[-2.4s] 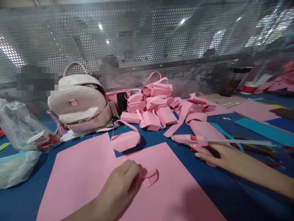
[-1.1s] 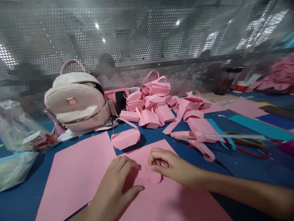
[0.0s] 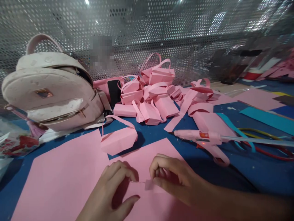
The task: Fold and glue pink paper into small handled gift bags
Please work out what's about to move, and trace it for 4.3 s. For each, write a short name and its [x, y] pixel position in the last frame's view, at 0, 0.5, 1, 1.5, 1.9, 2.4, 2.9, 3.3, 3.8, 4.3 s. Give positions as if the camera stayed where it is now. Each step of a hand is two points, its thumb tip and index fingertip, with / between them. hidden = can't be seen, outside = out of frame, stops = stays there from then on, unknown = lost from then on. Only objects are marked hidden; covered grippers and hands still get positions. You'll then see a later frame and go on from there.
small folded pink paper strip: [147, 187] [147, 187] [147, 190] [146, 185] [145, 185] [146, 186] [147, 189] [148, 191] [148, 193] [150, 192]
left hand: [134, 193]/[137, 185] [137, 194]/[138, 187] [136, 192]/[137, 190] [137, 190]/[140, 181] [137, 187]/[139, 180] [137, 185]/[136, 191] [134, 182]/[136, 196] [136, 185]/[138, 203] [136, 188]/[137, 204] [135, 191]/[141, 202]
right hand: [153, 179]/[155, 183] [151, 179]/[155, 182] [151, 178]/[154, 182] [153, 177]/[154, 181] [150, 174]/[152, 181] [153, 177]/[155, 181] [153, 180]/[156, 184] [152, 184]/[158, 188] [152, 184]/[157, 188] [152, 200]/[155, 187]

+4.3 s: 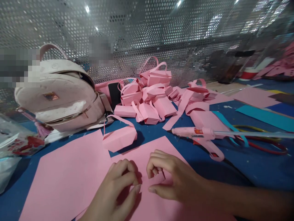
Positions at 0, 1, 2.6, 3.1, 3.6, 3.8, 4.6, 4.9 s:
small folded pink paper strip: [149, 184] [148, 193] [149, 199] [148, 199] [149, 198] stops
left hand: [135, 182]/[140, 192] [139, 188]/[139, 192] unknown
right hand: [151, 191]/[153, 179] [146, 198]/[152, 188] [151, 199]/[156, 199] [150, 205]/[154, 200] [151, 210]/[150, 196] [149, 197]/[153, 200] [149, 203]/[152, 202] [150, 202]/[152, 201]

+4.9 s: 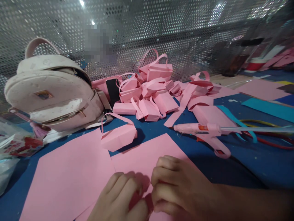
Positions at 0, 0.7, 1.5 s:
small folded pink paper strip: [150, 199] [144, 182] [144, 179]
left hand: [143, 192]/[142, 204] [138, 183]/[134, 185] [139, 183]/[141, 170]
right hand: [152, 206]/[155, 203] [152, 183]/[154, 181] [154, 173]/[150, 175]

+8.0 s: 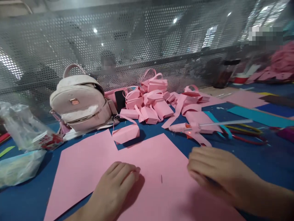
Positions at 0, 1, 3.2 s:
pink hot glue gun: [191, 128] [195, 134] [143, 151]
small folded pink paper strip: [149, 178] [157, 184] [143, 176]
left hand: [138, 177]/[142, 175] outside/[159, 192] [128, 187]/[130, 171]
right hand: [192, 169]/[198, 179] [189, 144]/[195, 155] [142, 158]/[146, 160]

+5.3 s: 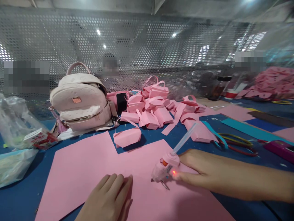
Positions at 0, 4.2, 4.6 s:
small folded pink paper strip: [148, 187] [160, 185] [161, 188]
left hand: [127, 193]/[133, 178] [141, 170]/[146, 169] [141, 171]/[144, 171]

